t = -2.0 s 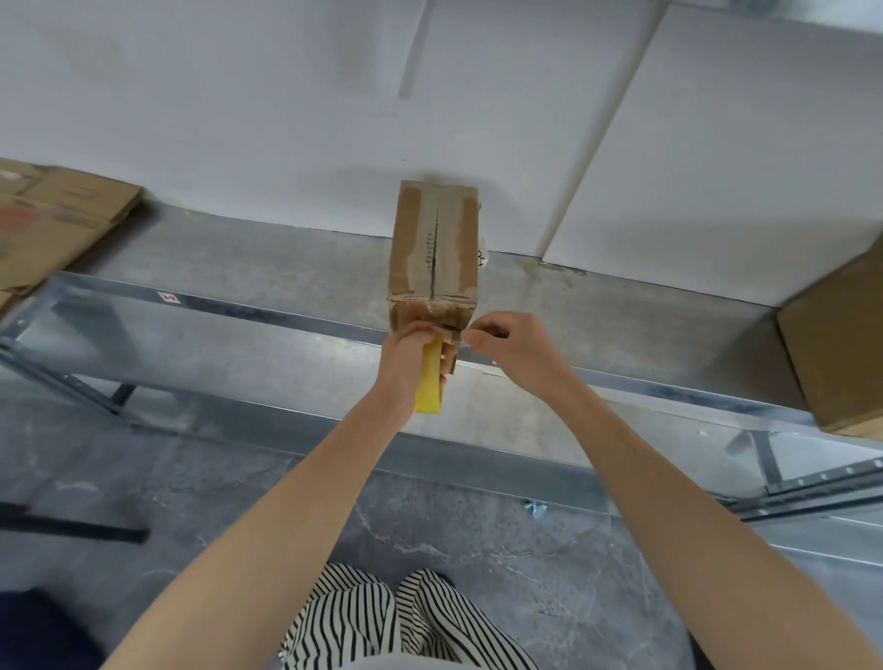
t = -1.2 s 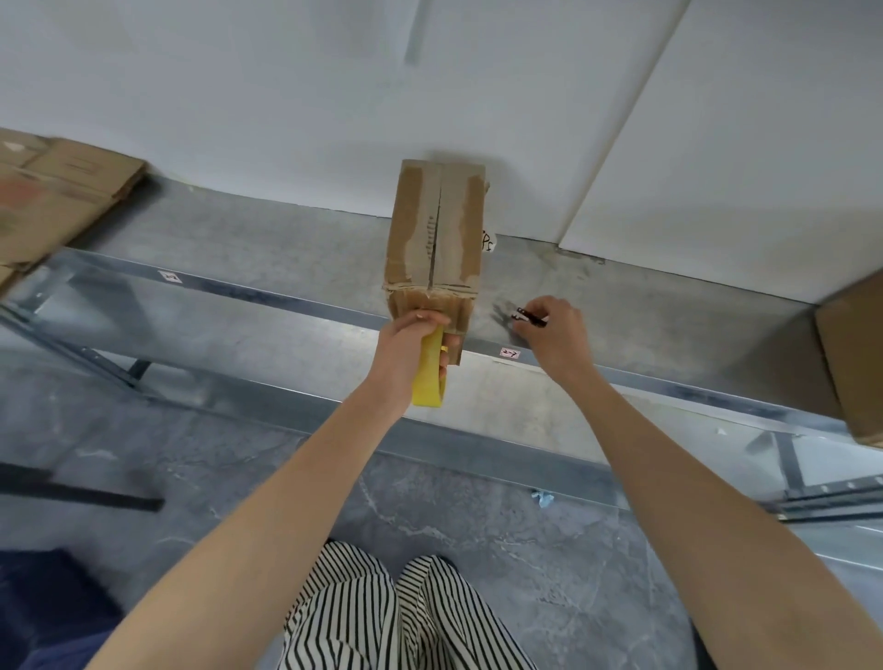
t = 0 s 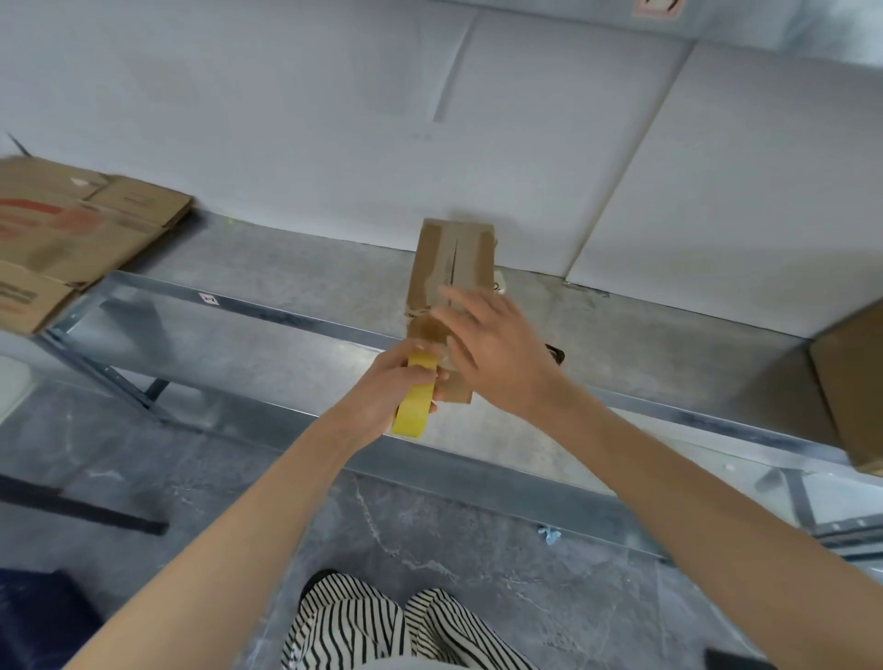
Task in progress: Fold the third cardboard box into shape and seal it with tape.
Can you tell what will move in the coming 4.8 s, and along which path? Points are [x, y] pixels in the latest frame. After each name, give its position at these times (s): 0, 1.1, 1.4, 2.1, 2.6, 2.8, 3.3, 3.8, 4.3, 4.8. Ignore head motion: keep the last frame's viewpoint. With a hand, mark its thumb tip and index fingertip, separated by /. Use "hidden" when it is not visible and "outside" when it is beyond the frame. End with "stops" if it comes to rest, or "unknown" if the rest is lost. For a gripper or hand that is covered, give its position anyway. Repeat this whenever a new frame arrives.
small brown cardboard box: [450, 297] [450, 297] [450, 297] [450, 297] [455, 290] [430, 299] [423, 278] stops
yellow tape roll: [415, 395] [332, 340] [335, 325] [377, 310] [395, 361] [405, 382] [450, 358] [452, 362] [450, 366] [449, 369]
black thread snips: [552, 352] [552, 352] [552, 352] [552, 352] [552, 352] [552, 352] [552, 352] [552, 352] [561, 324] [509, 336]
left hand: [441, 375]/[448, 358] [361, 320]/[315, 346] [359, 288]/[320, 317] [395, 292]/[364, 312] [422, 325]/[419, 320] [422, 349]/[426, 347] [462, 327]/[467, 320] [459, 328]/[468, 333] [455, 335]/[466, 335] [455, 337]/[466, 338]
right hand: [451, 332]/[440, 317] [498, 308]/[496, 311] [506, 305]/[504, 316] [491, 310]/[485, 321] [478, 284]/[484, 286] [464, 291]/[459, 274] [433, 282]/[444, 248] [502, 251]/[510, 241] [560, 330]/[566, 341] [503, 335]/[497, 342]

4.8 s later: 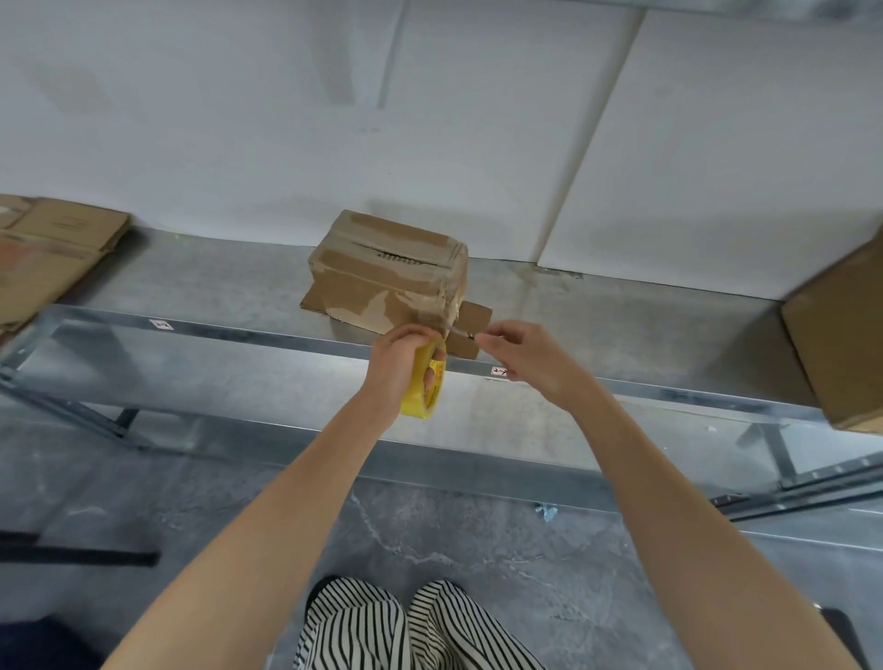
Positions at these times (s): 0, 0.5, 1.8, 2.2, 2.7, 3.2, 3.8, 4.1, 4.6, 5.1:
small brown cardboard box: [390, 279] [390, 279] [388, 277] [364, 285] [381, 294] [368, 297] [380, 296] [383, 296] [386, 298] [388, 310]
yellow tape roll: [424, 378] [423, 379] [370, 383] [302, 347] [229, 309] [249, 299] stops
black thread snips: [483, 337] [476, 337] [539, 333] stops
left hand: [428, 341]/[439, 341] [428, 343]/[439, 341] [404, 357]/[399, 361] [314, 323]/[331, 336] [270, 305]/[288, 283] [297, 314]/[303, 281] [364, 287]/[363, 255] [377, 318]/[362, 254] [367, 287]/[360, 256] [360, 262]/[371, 218]
right hand: [477, 335]/[472, 341] [471, 336]/[470, 349] [402, 310]/[422, 251] [349, 328]/[402, 262] [347, 322]/[424, 277] [381, 286]/[405, 268] [399, 292]/[406, 274] [393, 319]/[408, 279] [414, 287]/[408, 273] [363, 327]/[394, 276]

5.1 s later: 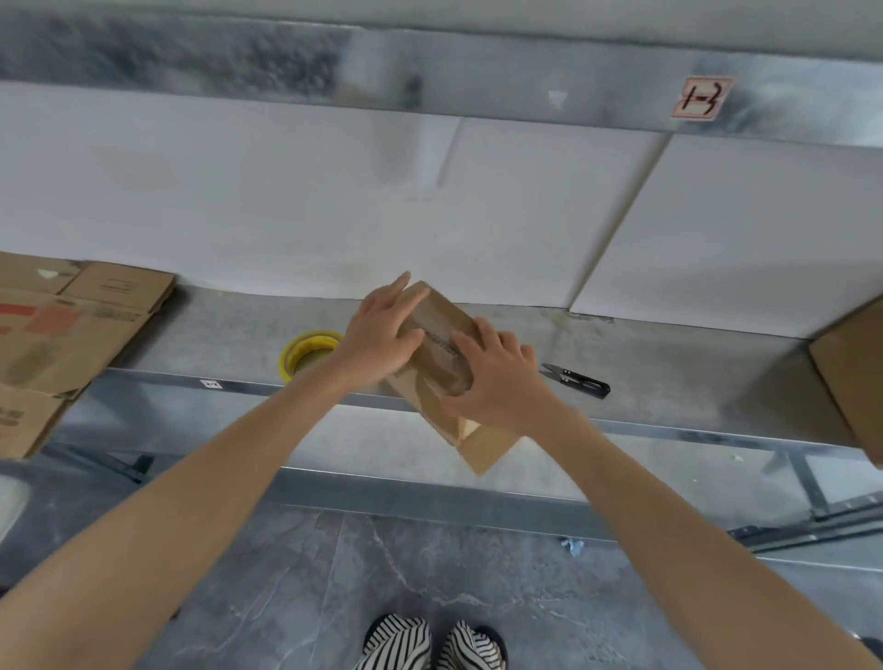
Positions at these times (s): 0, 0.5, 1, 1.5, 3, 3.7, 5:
small brown cardboard box: [444, 370] [452, 352] [450, 355] [451, 358] [447, 373] [447, 373] [469, 363]
yellow tape roll: [313, 359] [313, 359] [313, 359] [308, 364] [337, 365] [344, 403] [435, 409]
left hand: [417, 326]/[425, 282] [445, 342]/[424, 299] [428, 352]/[422, 315] [320, 384]/[323, 374] [388, 354]/[328, 365] [371, 360]/[315, 386] [447, 384]/[423, 424]
right hand: [430, 393]/[448, 337] [520, 341]/[501, 297] [462, 341]/[468, 310] [471, 335]/[469, 315] [442, 335]/[433, 341] [537, 356]/[534, 362] [474, 339]/[490, 323]

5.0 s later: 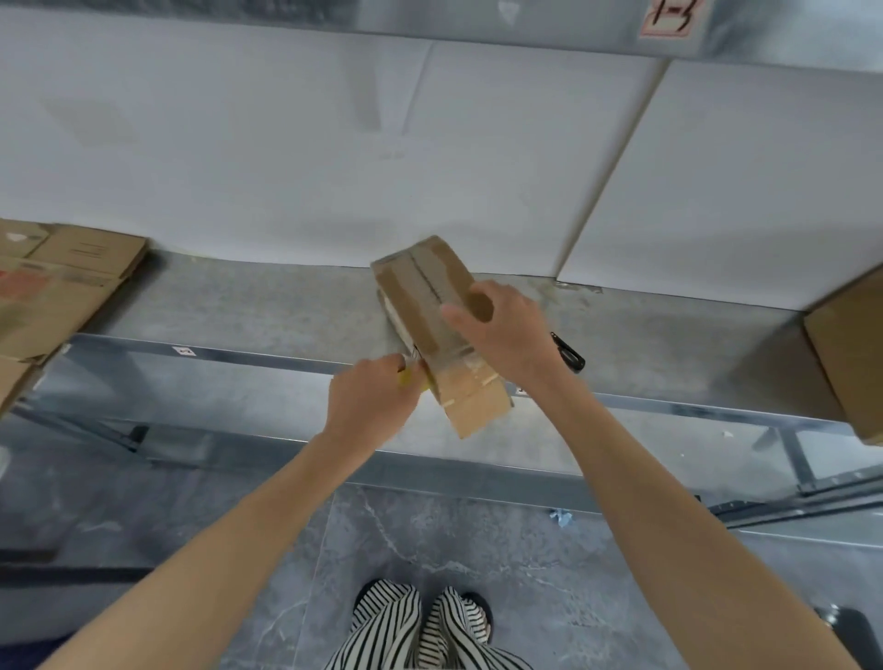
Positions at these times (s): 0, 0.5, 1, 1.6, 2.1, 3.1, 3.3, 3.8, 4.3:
small brown cardboard box: [439, 329] [432, 309] [436, 304] [437, 301] [437, 301] [437, 301] [437, 301] [453, 314] [442, 333]
yellow tape roll: [400, 376] [473, 367] [481, 394] [477, 398] [478, 401] [473, 381] [466, 380] [419, 379] [314, 338]
black thread snips: [566, 352] [566, 352] [566, 352] [568, 342] [548, 370] [567, 351] [583, 361] stops
left hand: [418, 352]/[393, 391] [479, 355]/[481, 373] [478, 360]/[478, 346] [476, 354]/[492, 355] [478, 356]/[494, 357] [496, 364]/[493, 374] [481, 360]/[481, 384] [442, 363]/[435, 374] [334, 365]/[348, 307]
right hand: [444, 303]/[464, 288] [452, 324]/[440, 266] [465, 321]/[444, 258] [566, 343]/[583, 341] [525, 356]/[521, 378] [561, 345]/[567, 328] [514, 272]/[515, 240] [470, 290]/[477, 261] [441, 303]/[469, 288]

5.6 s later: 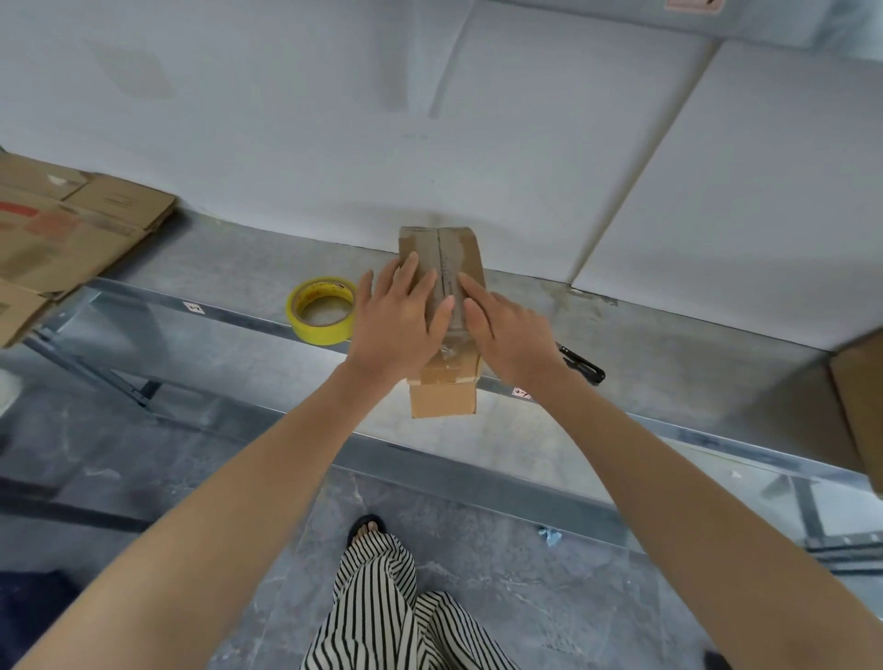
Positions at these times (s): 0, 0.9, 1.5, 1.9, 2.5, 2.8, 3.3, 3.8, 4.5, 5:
small brown cardboard box: [443, 318] [455, 314] [446, 315] [452, 312] [463, 306] [478, 301] [476, 306] [486, 313] [783, 401] [881, 410]
left hand: [444, 293]/[423, 288] [437, 333]/[404, 279] [492, 364]/[467, 324] [432, 318]/[418, 276] [384, 322]/[399, 317] [403, 319]/[423, 293] [413, 304]/[418, 268] [420, 299]/[425, 258] [651, 378]/[659, 335] [790, 460]/[771, 376]
right hand: [466, 298]/[460, 268] [455, 316]/[474, 268] [509, 313]/[495, 331] [499, 313]/[493, 286] [535, 313]/[520, 293] [538, 297]/[528, 271] [545, 292]/[527, 260] [590, 333]/[562, 286] [875, 440]/[855, 380] outside

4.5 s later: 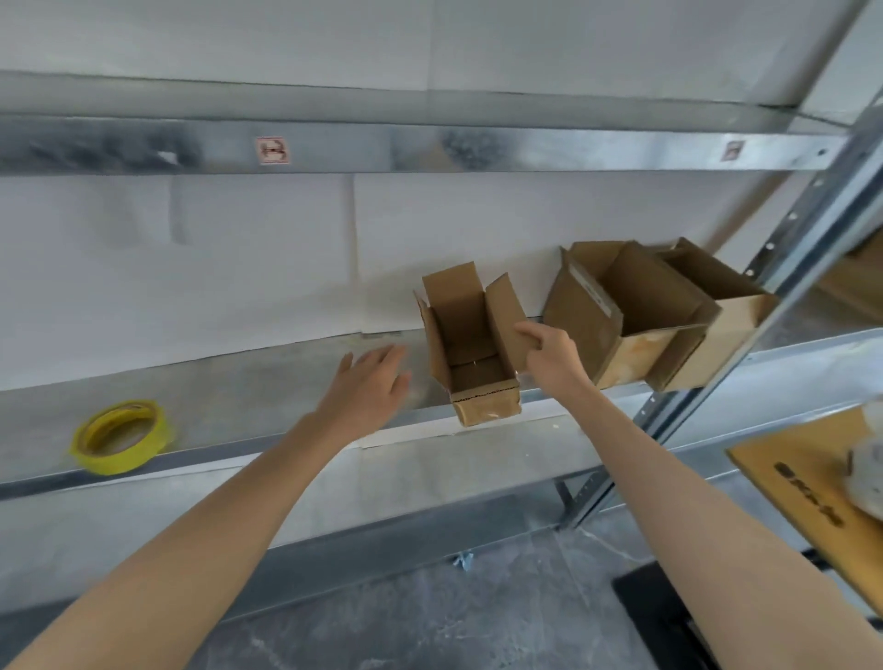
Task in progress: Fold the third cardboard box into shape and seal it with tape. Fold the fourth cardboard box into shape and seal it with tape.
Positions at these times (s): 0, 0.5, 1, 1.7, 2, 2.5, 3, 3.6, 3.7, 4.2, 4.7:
small brown cardboard box: [472, 349] [520, 333] [558, 320] [540, 327] [540, 327] hidden hidden hidden hidden hidden hidden
left hand: [403, 369]/[403, 340] [513, 387]/[487, 340] [536, 366]/[515, 331] [433, 368]/[434, 353] [260, 367]/[259, 350] outside outside outside outside outside outside
right hand: [536, 353]/[517, 323] [557, 324]/[558, 300] [602, 363]/[608, 344] [485, 385]/[494, 357] [337, 367]/[344, 342] [44, 390]/[59, 366] outside outside outside outside outside

